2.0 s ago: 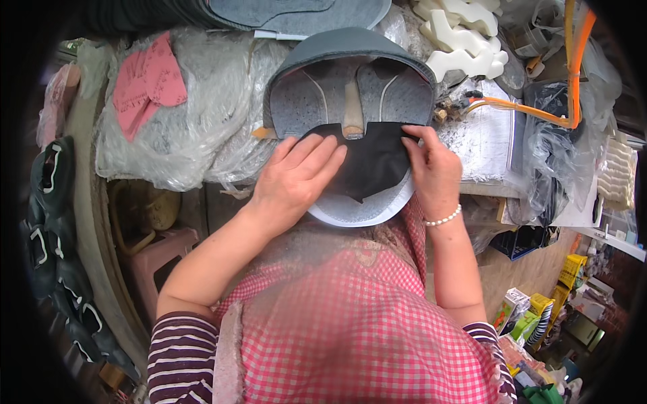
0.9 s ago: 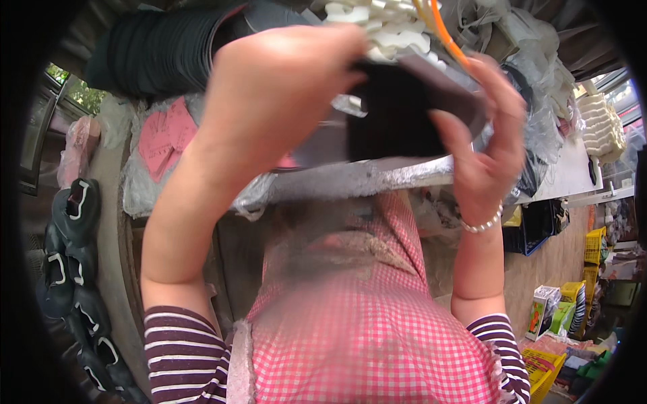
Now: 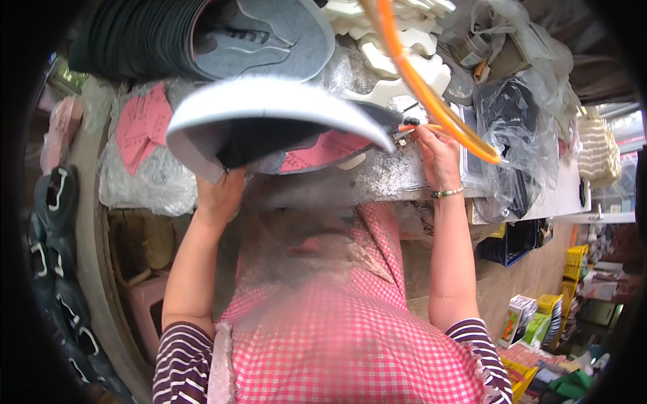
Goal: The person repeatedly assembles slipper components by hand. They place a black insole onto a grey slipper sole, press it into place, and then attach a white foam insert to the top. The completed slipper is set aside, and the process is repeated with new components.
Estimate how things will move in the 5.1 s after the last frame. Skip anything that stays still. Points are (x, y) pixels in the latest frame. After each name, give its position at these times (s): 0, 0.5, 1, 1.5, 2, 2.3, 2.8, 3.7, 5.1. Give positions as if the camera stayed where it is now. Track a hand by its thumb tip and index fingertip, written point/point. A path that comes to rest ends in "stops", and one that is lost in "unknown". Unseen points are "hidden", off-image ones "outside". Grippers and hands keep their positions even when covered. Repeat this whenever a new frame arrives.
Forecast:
grey shoe upper: (278, 126) (278, 100) (283, 112) (305, 107) (328, 112) (336, 97) (340, 105) (259, 121) (316, 180)
black fabric lining piece: (265, 139) (268, 97) (283, 106) (323, 81) (374, 70) (369, 67) (380, 72) (260, 105) hidden
glue spray gun with orange hose: (406, 127) (446, 142) (356, 126) (384, 126) (387, 121) (388, 102) (425, 93) (305, 158) (428, 114)
wavy white foam insert: (402, 87) (402, 87) (402, 87) (402, 87) (402, 87) (402, 87) (402, 87) (402, 87) (393, 98)
left hand: (243, 153)/(237, 132) (246, 137)/(232, 113) (255, 163)/(243, 144) (261, 145)/(261, 113) (344, 64)/(345, 51) (367, 32)/(369, 17) (373, 32)/(367, 10) (225, 174)/(224, 169) (323, 108)/(320, 99)
right hand: (422, 128)/(423, 116) (467, 141)/(464, 112) (366, 125)/(382, 103) (397, 122)/(409, 108) (394, 124)/(408, 104) (390, 104)/(403, 85) (439, 92)/(455, 76) (319, 154)/(333, 120) (423, 96)/(425, 82)

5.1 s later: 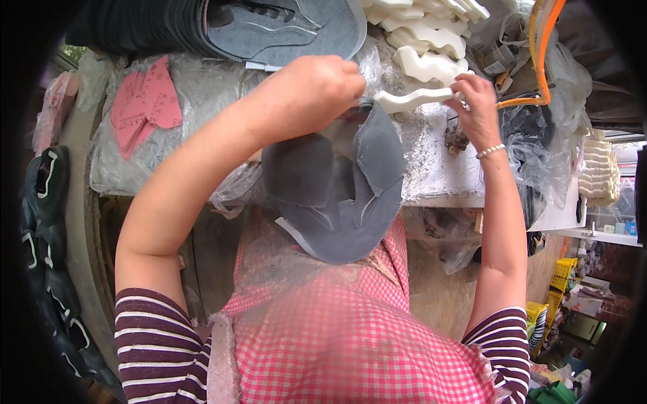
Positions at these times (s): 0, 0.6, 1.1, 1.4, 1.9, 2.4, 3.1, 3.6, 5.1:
grey shoe upper: (339, 182) (334, 188) (342, 190) (339, 202) (322, 195) (385, 230) (356, 156) (349, 194) (307, 110)
wavy white foam insert: (417, 98) (308, 123) (326, 134) (314, 160) (325, 116) (387, 194) (286, 192) (357, 198) (282, 178)
left hand: (353, 103)/(351, 93) (358, 86)/(345, 95) (309, 115)/(316, 103) (309, 137)/(313, 132) (290, 120)/(292, 96) (328, 160)/(348, 150) (297, 132)/(313, 121) (312, 218)/(313, 172) (267, 198)/(269, 173)
right hand: (449, 100)/(453, 87) (362, 120)/(382, 109) (381, 127)/(376, 111) (382, 157)/(348, 147) (361, 129)/(394, 79) (431, 163)/(414, 141) (376, 120)/(377, 78) (374, 220)/(414, 194) (493, 157)/(483, 151)

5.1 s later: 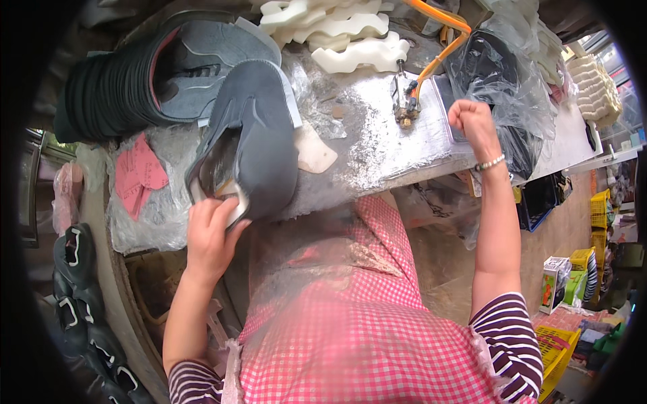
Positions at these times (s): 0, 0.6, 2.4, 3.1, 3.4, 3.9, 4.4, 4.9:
grey shoe upper: (248, 141) (245, 149) (88, 224) hidden hidden hidden hidden hidden
glue spray gun with orange hose: (406, 99) (405, 100) (202, 123) (394, 116) (387, 129) (384, 134) (395, 135) (448, 129)
wavy white foam insert: (239, 202) (234, 206) (87, 232) hidden hidden hidden hidden hidden
small stack of grey shoe uppers: (202, 69) (202, 69) (202, 69) (202, 69) (202, 69) (197, 96) (207, 156) (188, 171)
left hand: (243, 222)/(233, 202) (232, 233)/(235, 208) (72, 251)/(80, 248) unknown
right hand: (458, 115)/(445, 113) (405, 88)/(410, 96) (198, 138)/(243, 39) (413, 115)/(414, 101) (404, 125)/(404, 116) (403, 130)/(395, 122) (427, 128)/(413, 120) (488, 129)/(461, 89)

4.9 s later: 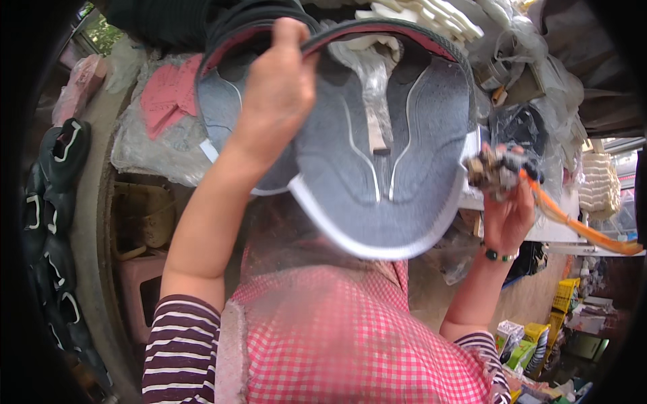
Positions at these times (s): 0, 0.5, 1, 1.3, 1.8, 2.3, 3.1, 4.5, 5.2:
glue spray gun with orange hose: (500, 170) (420, 130) (450, 142) (412, 157) (469, 167) (466, 156) (454, 123) stops
small stack of grey shoe uppers: (233, 96) (233, 96) (233, 96) (233, 96) (258, 110) (208, 101) (217, 87) stops
grey shoe upper: (382, 141) (377, 153) (379, 153) (380, 149) (376, 149) (376, 149) (320, 144) (372, 125) (372, 125)
clear plastic bag: (526, 141) (526, 141) (526, 141) (526, 141) (526, 141) (526, 141) (526, 163) (532, 171) (548, 176)
left hand: (315, 50)/(302, 39) (344, 109)/(343, 84) (343, 119)/(338, 92) (340, 123)/(333, 105) (223, 68)/(208, 39) (176, 64)/(175, 34) (253, 110)/(257, 101) (498, 185)/(504, 185) (519, 129)/(539, 101)
right hand: (524, 181)/(514, 146) (433, 124)/(435, 105) (457, 144)/(464, 126) (424, 157)/(431, 135) (483, 171)/(487, 156) (486, 161)/(482, 152) (520, 187)/(517, 198) (533, 197)/(538, 191) (515, 163)/(528, 154)

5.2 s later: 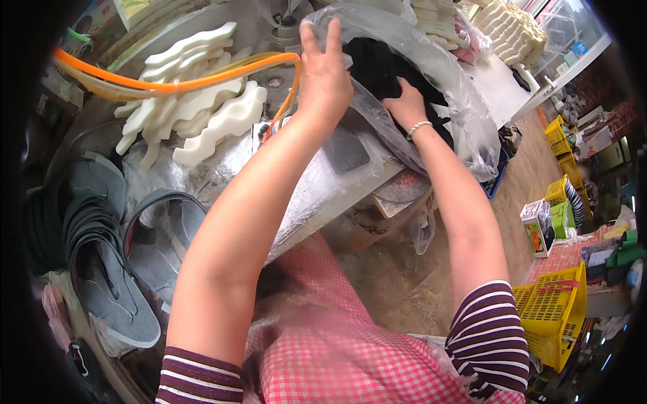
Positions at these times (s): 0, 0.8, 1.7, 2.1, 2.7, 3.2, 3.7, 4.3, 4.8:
grey shoe upper: (162, 247) (162, 247) (162, 247) (162, 247) (192, 260) stops
clear plastic bag: (414, 91) (388, 105) (376, 143) (393, 134) stops
stack of black fabric pieces: (384, 73) (401, 120) (389, 74) (315, 134) (326, 156) stops
black fabric lining piece: hidden hidden hidden hidden hidden (292, 70) (224, 312) (214, 280) (214, 278)
left hand: (342, 73)/(332, 24) (355, 144)/(360, 103) (308, 129)/(321, 104) (223, 304)/(222, 282) (172, 280)/(168, 267) (177, 315)/(160, 302) (214, 325)/(205, 309) (194, 286)/(183, 285) (197, 285)/(172, 268)
right hand: (384, 99)/(394, 76) (370, 93)/(386, 79) (397, 71)/(397, 74) (347, 118)/(362, 87) (337, 136)/(332, 128) (332, 70)/(334, 61) (228, 286)/(215, 251) (226, 249)/(214, 246) (223, 246)/(214, 242)

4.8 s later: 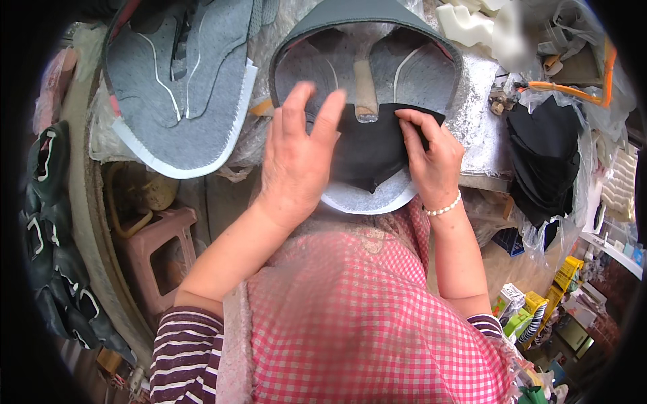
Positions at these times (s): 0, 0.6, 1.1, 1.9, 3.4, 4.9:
glue spray gun with orange hose: (505, 95) (505, 95) (505, 95) (505, 95) (437, 84) (493, 79)
grey shoe upper: (366, 101) (366, 101) (370, 87) (287, 24) (353, 35) (440, 53)
black fabric lining piece: (369, 146) (353, 144) (367, 142) outside (326, 26) (524, 28)
left hand: (327, 134)/(330, 94) (288, 191)/(318, 165) (405, 2)/outside (194, 75)/(177, 48) (284, 106)/(268, 60) (500, 1)/(484, 0)
right hand: (405, 123)/(404, 112) (400, 125)/(391, 127) (329, 224)/(323, 201) (533, 97)/(526, 104) (443, 89)/(461, 59) (504, 85)/(521, 63)

